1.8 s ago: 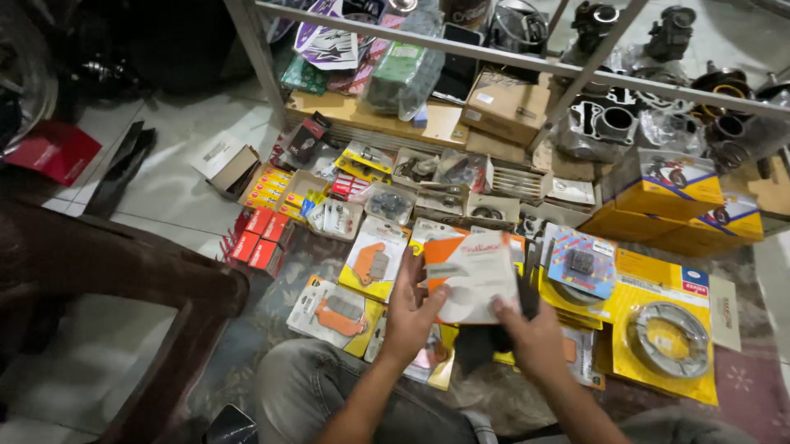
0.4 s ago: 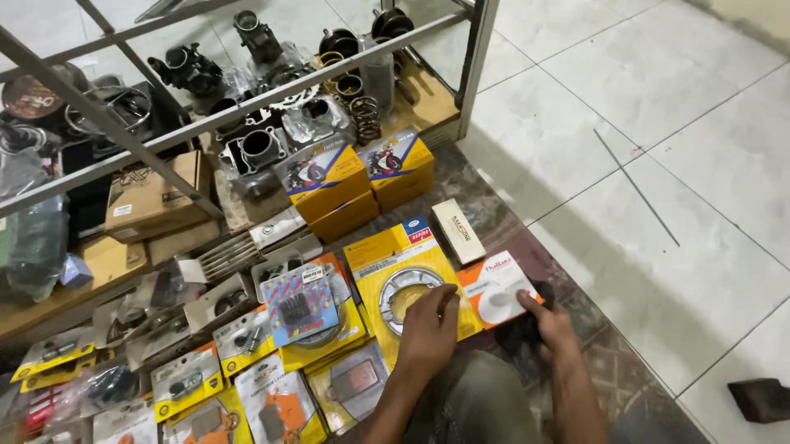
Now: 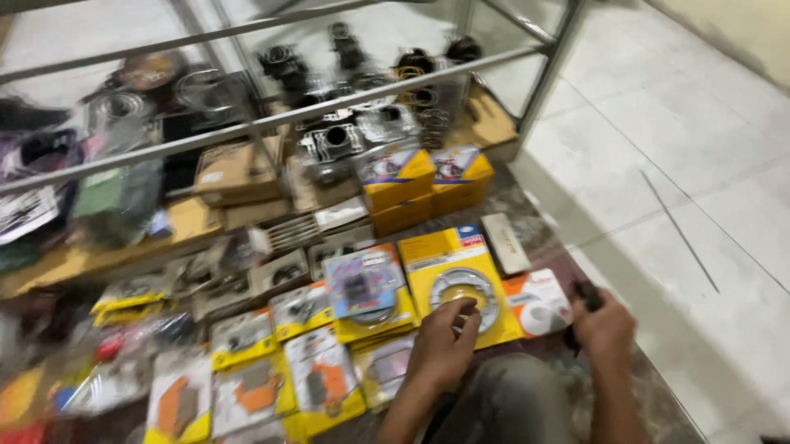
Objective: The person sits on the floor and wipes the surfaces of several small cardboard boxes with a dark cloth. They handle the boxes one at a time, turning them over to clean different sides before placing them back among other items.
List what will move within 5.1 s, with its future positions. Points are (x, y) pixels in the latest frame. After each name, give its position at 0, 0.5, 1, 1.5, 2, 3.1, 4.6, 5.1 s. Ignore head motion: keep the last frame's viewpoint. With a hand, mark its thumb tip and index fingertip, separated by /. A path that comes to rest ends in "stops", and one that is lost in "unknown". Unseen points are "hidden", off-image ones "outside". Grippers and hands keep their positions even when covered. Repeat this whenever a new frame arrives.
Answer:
dark cloth: (585, 308) (254, 364) outside outside (267, 439) outside outside outside
small red and grey box: outside outside outside outside (265, 435) hidden outside (261, 431)
left hand: (475, 314)/(472, 301) (217, 416)/(218, 406) outside outside outside/(212, 441) outside/(285, 410) outside/(234, 439) outside/(215, 442)
right hand: (576, 298)/(593, 291) (263, 342)/(262, 354) outside outside (266, 413)/(253, 422) outside outside/(270, 431) outside

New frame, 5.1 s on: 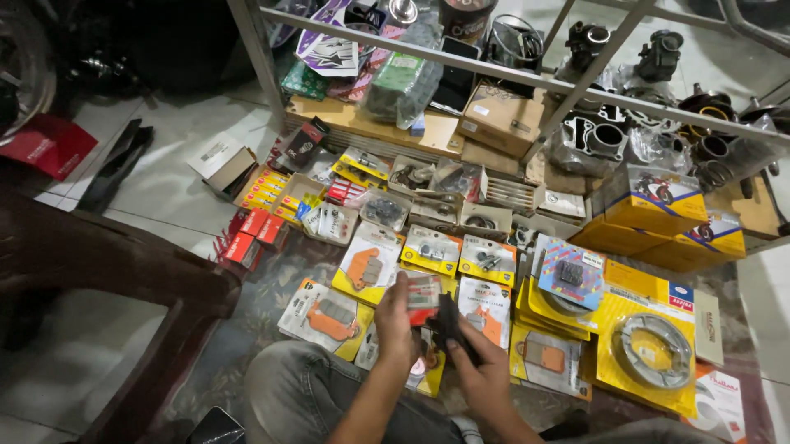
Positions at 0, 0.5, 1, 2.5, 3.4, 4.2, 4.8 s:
dark cloth: (449, 326) (506, 304) (445, 322) (467, 321) (447, 357) (461, 298) (542, 314)
small red and grey box: (423, 300) (458, 308) (447, 299) (452, 298) (428, 293) (455, 335) (454, 316)
left hand: (395, 279)/(415, 283) (478, 330)/(464, 291) (456, 326)/(448, 285) (423, 292)/(435, 283) (426, 291)/(416, 278) (449, 311)/(455, 311) (445, 291)/(463, 284)
right hand: (452, 344)/(454, 320) (515, 321)/(504, 312) (461, 338)/(455, 314) (485, 314)/(474, 305) (442, 343)/(432, 333) (465, 320)/(461, 298) (540, 308)/(540, 305)

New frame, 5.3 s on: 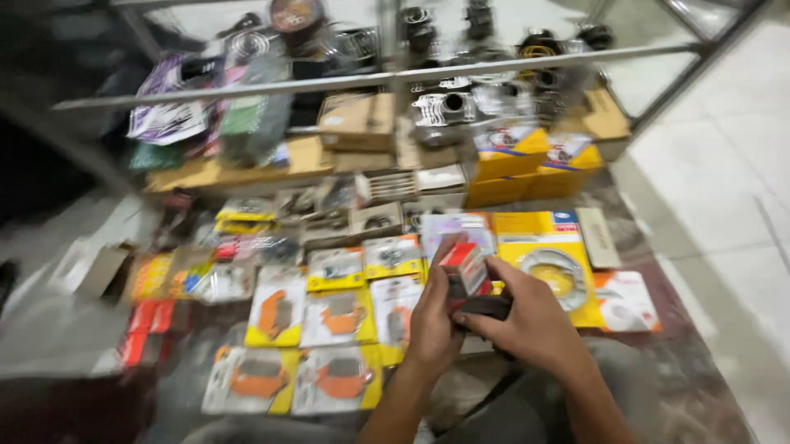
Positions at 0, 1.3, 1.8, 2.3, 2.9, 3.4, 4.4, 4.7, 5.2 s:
dark cloth: (484, 307) (654, 337) (652, 334) (608, 289) (297, 291) (269, 337) (337, 344) (357, 335) (349, 338)
small red and grey box: (465, 271) (678, 281) (646, 278) hidden hidden hidden hidden (620, 311) (620, 311)
left hand: (432, 266)/(455, 239) (598, 284)/(614, 297) (610, 291)/(625, 306) (591, 315)/(554, 264) (180, 329)/(153, 337) (149, 345)/(131, 349) (312, 319)/(349, 301) (341, 323)/(376, 313) (332, 327)/(368, 312)
right hand: (459, 320)/(478, 260) (659, 292)/(689, 288) (650, 289)/(660, 280) (629, 291)/(615, 259) (305, 293)/(292, 283) (276, 310)/(264, 303) (343, 396)/(339, 352) (355, 358)/(356, 321) (353, 361)/(348, 322)

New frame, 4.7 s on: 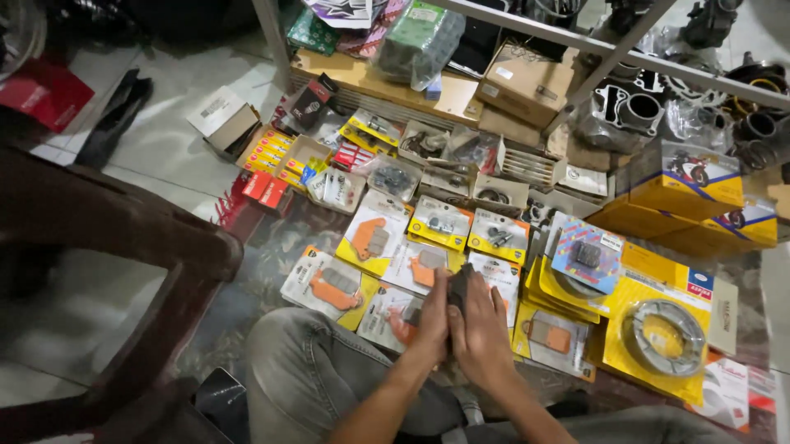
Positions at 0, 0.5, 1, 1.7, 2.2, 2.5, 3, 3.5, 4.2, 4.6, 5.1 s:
dark cloth: (458, 291) (454, 291) (441, 292) (477, 285) (460, 291) (463, 286) (514, 277) (517, 284) (455, 271) (456, 281) (450, 320)
small red and grey box: hidden hidden (430, 263) (463, 307) (449, 309) (451, 306) (455, 300) (439, 285) hidden hidden (432, 262)
left hand: (435, 272)/(465, 277) (429, 272)/(462, 273) (401, 260)/(445, 261) (480, 316)/(476, 281) (469, 315)/(469, 288) (469, 314)/(467, 290) (455, 288)/(464, 278) (442, 276)/(451, 262) (438, 270)/(460, 263) (431, 267)/(455, 257) (443, 267)/(427, 242)
right hand: (449, 311)/(462, 278) (450, 313)/(458, 276) (430, 328)/(435, 289) (493, 299)/(492, 275) (472, 314)/(467, 288) (470, 305)/(468, 281) (555, 263)/(526, 254) (534, 273)/(524, 259) (446, 304)/(452, 272) (451, 307)/(460, 269) (463, 303)/(464, 291)

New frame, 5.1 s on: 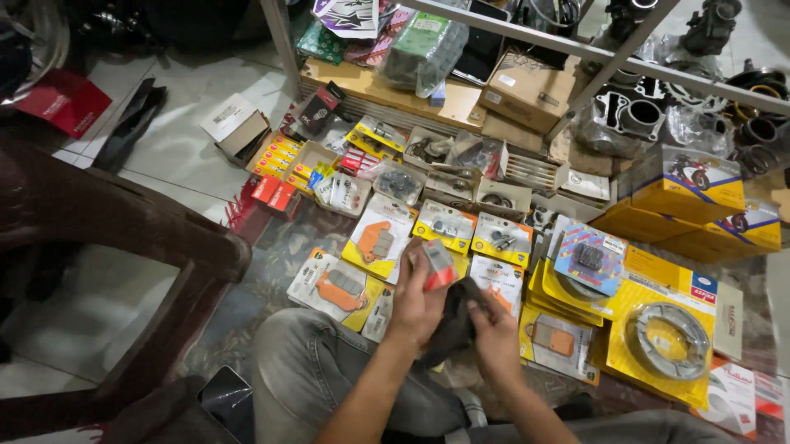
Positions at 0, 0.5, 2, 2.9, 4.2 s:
dark cloth: (454, 323) (452, 328) outside (789, 440) (398, 276)
small red and grey box: (437, 265) (437, 268) outside (783, 434) (783, 434)
small red and grey box: (267, 189) (267, 189) hidden hidden (250, 193)
left hand: (447, 270)/(432, 245) (457, 278)/(436, 254) (754, 398)/(748, 380) (766, 416)/(757, 381) (306, 209)/(282, 197)
right hand: (467, 307)/(468, 295) (472, 313)/(461, 300) outside outside (414, 242)/(406, 243)

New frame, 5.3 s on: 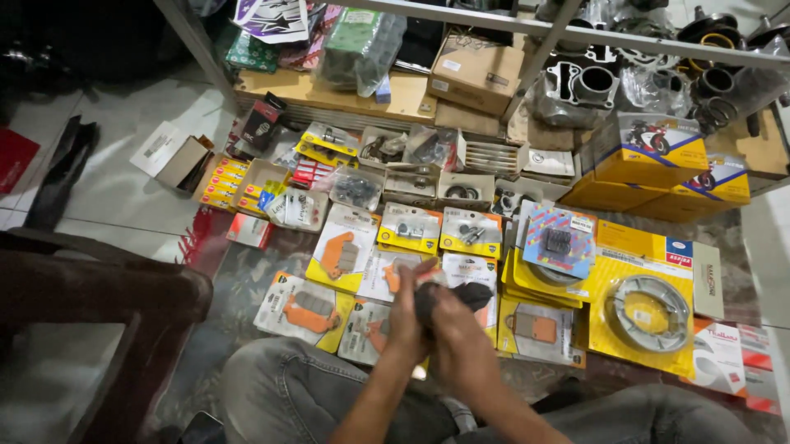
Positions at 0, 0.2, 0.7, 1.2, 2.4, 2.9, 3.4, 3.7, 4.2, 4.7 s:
dark cloth: (447, 300) (445, 299) (464, 313) (476, 300) (486, 303) (442, 295) (442, 299) (424, 355) (475, 304) (441, 328)
small red and grey box: (412, 312) (446, 327) (456, 333) (468, 332) (449, 303) (443, 319) (442, 319) (426, 290) (436, 302) (435, 288)
left hand: (401, 273)/(437, 267) (416, 281)/(447, 276) (439, 278)/(469, 274) (443, 290)/(469, 293) (429, 273)/(449, 277) (421, 275)/(447, 279) (421, 276)/(444, 283) (398, 265)/(421, 267) (406, 275)/(437, 266) (409, 283)/(442, 277)
right hand: (442, 336)/(433, 309) (458, 321)/(455, 294) (475, 320)/(472, 303) (491, 300)/(489, 280) (491, 282)/(489, 272) (454, 314)/(450, 293) (455, 316)/(453, 299) (432, 351)/(428, 337) (489, 288)/(486, 275) (432, 340)/(430, 324)

